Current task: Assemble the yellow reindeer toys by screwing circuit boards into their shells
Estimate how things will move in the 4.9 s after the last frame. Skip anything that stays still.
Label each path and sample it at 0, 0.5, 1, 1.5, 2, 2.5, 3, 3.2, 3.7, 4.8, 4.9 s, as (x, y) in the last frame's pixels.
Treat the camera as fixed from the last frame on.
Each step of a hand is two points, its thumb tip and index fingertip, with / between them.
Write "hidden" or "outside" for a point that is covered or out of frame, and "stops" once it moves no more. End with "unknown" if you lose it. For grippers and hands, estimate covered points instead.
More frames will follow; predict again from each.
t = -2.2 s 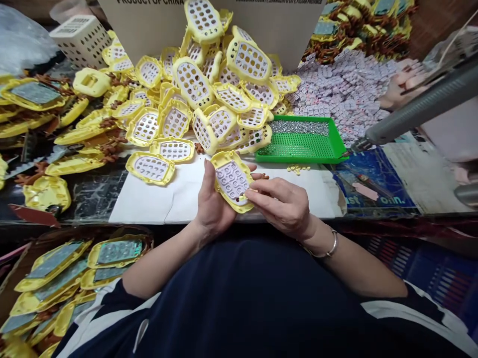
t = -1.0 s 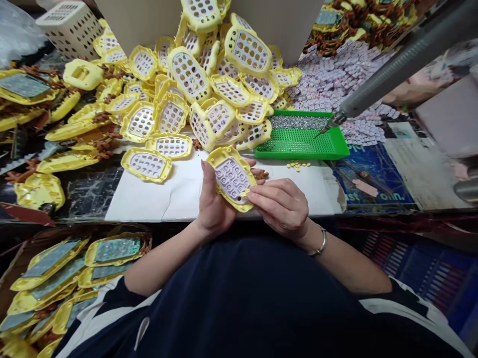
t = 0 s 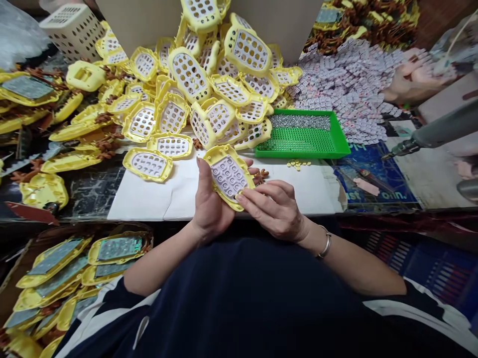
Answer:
yellow front shell with white keypad: (229, 176) (228, 178) (230, 180) (231, 181) (229, 178) (209, 172) (217, 184) (228, 191) (237, 192) (228, 190) (226, 190)
yellow antlered back shell with fitted circuit board: (254, 180) (254, 180) (254, 180) (254, 180) (254, 180) (254, 180) (254, 191) (261, 187) (271, 183) (235, 181) (233, 181)
left hand: (197, 152)/(245, 156) (197, 153)/(242, 158) (195, 154)/(244, 157) (194, 159)/(247, 160) (188, 155)/(238, 148) (172, 144)/(214, 142) (195, 157)/(227, 161) (208, 164)/(239, 170) (216, 164)/(249, 168) (211, 160)/(245, 160) (209, 162)/(245, 159)
right hand: (250, 207)/(236, 203) (247, 210)/(233, 206) (252, 210)/(238, 209) (253, 212)/(242, 212) (253, 203)/(250, 202) (267, 202)/(266, 189) (267, 201)/(260, 189) (270, 192)/(262, 192) (276, 189)/(262, 176) (233, 212)/(233, 164) (233, 212)/(234, 162)

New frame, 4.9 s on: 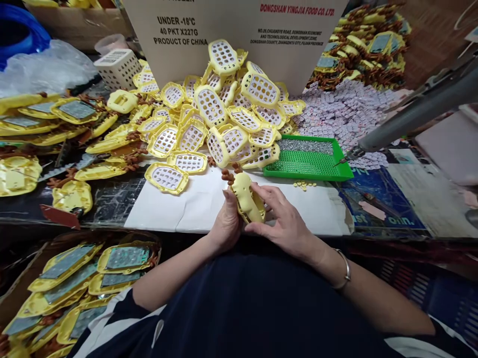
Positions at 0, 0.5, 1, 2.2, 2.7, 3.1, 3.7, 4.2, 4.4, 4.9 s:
yellow front shell with white keypad: (240, 206) (239, 206) (238, 208) (260, 233) (269, 239) (269, 233) (266, 225) (265, 212) (262, 204) (260, 197)
yellow antlered back shell with fitted circuit board: (248, 198) (246, 198) (244, 200) (262, 229) (271, 235) (272, 231) (269, 221) (268, 208) (265, 202) (262, 193)
left hand: (228, 181)/(256, 179) (227, 192)/(247, 176) (222, 199)/(245, 178) (263, 218)/(268, 213) (274, 229)/(269, 234) (280, 240)/(277, 239) (267, 225)/(269, 211) (257, 208)/(252, 189) (252, 199)/(250, 185) (263, 199)/(254, 180)
right hand: (245, 227)/(248, 181) (245, 228)/(248, 183) (244, 230)/(245, 188) (265, 213)/(267, 218) (277, 223)/(275, 205) (270, 227)/(273, 228) (275, 218)/(273, 214) (280, 208)/(274, 206) (274, 208)/(270, 197) (279, 200)/(271, 197)

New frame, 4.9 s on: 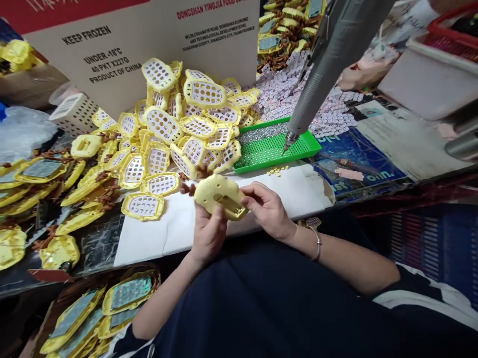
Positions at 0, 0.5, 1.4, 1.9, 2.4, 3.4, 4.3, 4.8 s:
yellow front shell with white keypad: (220, 201) (236, 211) (236, 210) (244, 209) (260, 193) (255, 199) (256, 201) (260, 198)
yellow antlered back shell with fitted circuit board: (220, 197) (236, 214) (237, 213) (244, 205) (260, 191) (255, 197) (256, 199) (260, 196)
grey electric screwdriver: (332, 55) (332, 55) (332, 55) (336, 40) (347, 56) (331, 85) (321, 85) (352, 61)
left hand: (219, 203)/(214, 186) (237, 220)/(236, 207) (232, 222)/(233, 207) (244, 208)/(241, 203) (260, 179)/(261, 176) (261, 182)/(258, 179) (264, 183)/(259, 183) (267, 177)/(261, 180)
right hand: (238, 199)/(235, 197) (244, 213)/(242, 202) (245, 212)/(238, 203) (322, 85)/(309, 68) (305, 88)/(300, 87) (303, 89)/(283, 92) (258, 148)/(262, 141) (305, 95)/(308, 91)

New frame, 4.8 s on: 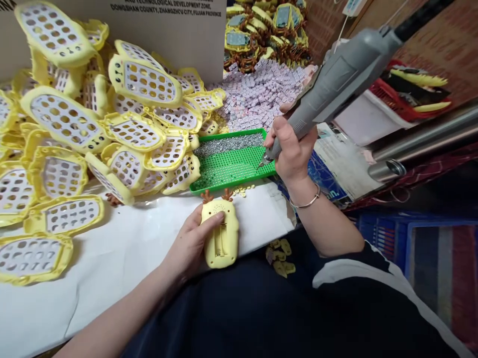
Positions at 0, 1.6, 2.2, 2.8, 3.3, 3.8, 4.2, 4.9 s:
yellow front shell with white keypad: (220, 236) (218, 245) (215, 236) (211, 237) (209, 234) (210, 235) (213, 233) (214, 233)
yellow antlered back shell with fitted circuit board: (220, 233) (218, 242) (215, 233) (211, 233) (209, 231) (210, 231) (213, 229) (214, 229)
grey electric screwdriver: (329, 89) (298, 123) (322, 100) (346, 85) (373, 183) (343, 116) (331, 91) (318, 99)
left hand: (229, 213)/(223, 207) (231, 222)/(223, 210) (220, 228)/(224, 217) (216, 231)/(218, 213) (213, 229)/(214, 208) (215, 227)/(215, 208) stops
right hand: (275, 117)/(277, 110) (198, 204)/(199, 177) (270, 127)/(275, 118) (278, 118)/(287, 110) (257, 288)/(249, 223) unknown

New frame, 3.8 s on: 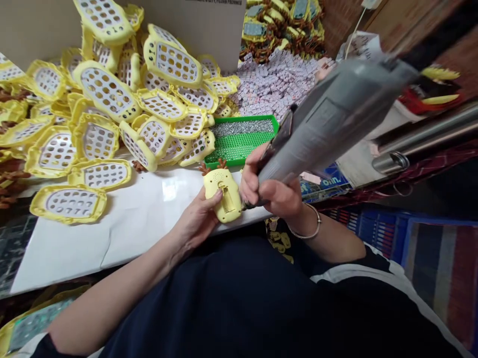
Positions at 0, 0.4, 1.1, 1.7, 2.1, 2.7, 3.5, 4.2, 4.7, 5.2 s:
yellow front shell with white keypad: (223, 198) (225, 197) (226, 196) (223, 197) (220, 197) (221, 198) (189, 220) (239, 220) (297, 238) hidden
yellow antlered back shell with fitted circuit board: (223, 195) (225, 194) (226, 194) (223, 194) (219, 194) (220, 195) (192, 226) (239, 226) (297, 241) hidden
grey electric screwdriver: (351, 96) (341, 76) (329, 85) (344, 127) hidden hidden (329, 58) stops
left hand: (227, 190)/(227, 177) (230, 188)/(227, 178) (230, 188)/(228, 177) (228, 191)/(226, 173) (228, 190)/(225, 170) (232, 198)/(225, 178) (190, 233)/(188, 204) (228, 240)/(228, 203) unknown

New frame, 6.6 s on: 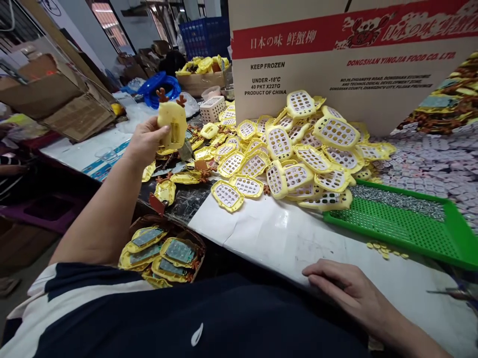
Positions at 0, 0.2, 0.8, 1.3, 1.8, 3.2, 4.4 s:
yellow antlered back shell: (172, 124) (195, 124) (276, 187) (308, 258) (314, 257) (312, 261) (324, 263)
brown-backed circuit board with speaker: (184, 151) (206, 160) (286, 215) (323, 237) (332, 241) (313, 243) (350, 241)
left hand: (178, 124)/(175, 123) (195, 129)/(196, 121) (271, 201)/(279, 190) (299, 270)/(314, 265) (303, 268)/(305, 247) (322, 266)/(312, 235) (321, 266)/(322, 262)
right hand: (307, 271)/(301, 279) (294, 243)/(288, 244) (295, 220)/(294, 210) (347, 257)/(332, 251) (347, 262)/(338, 258) (326, 266)/(325, 271) (349, 246)/(356, 246)

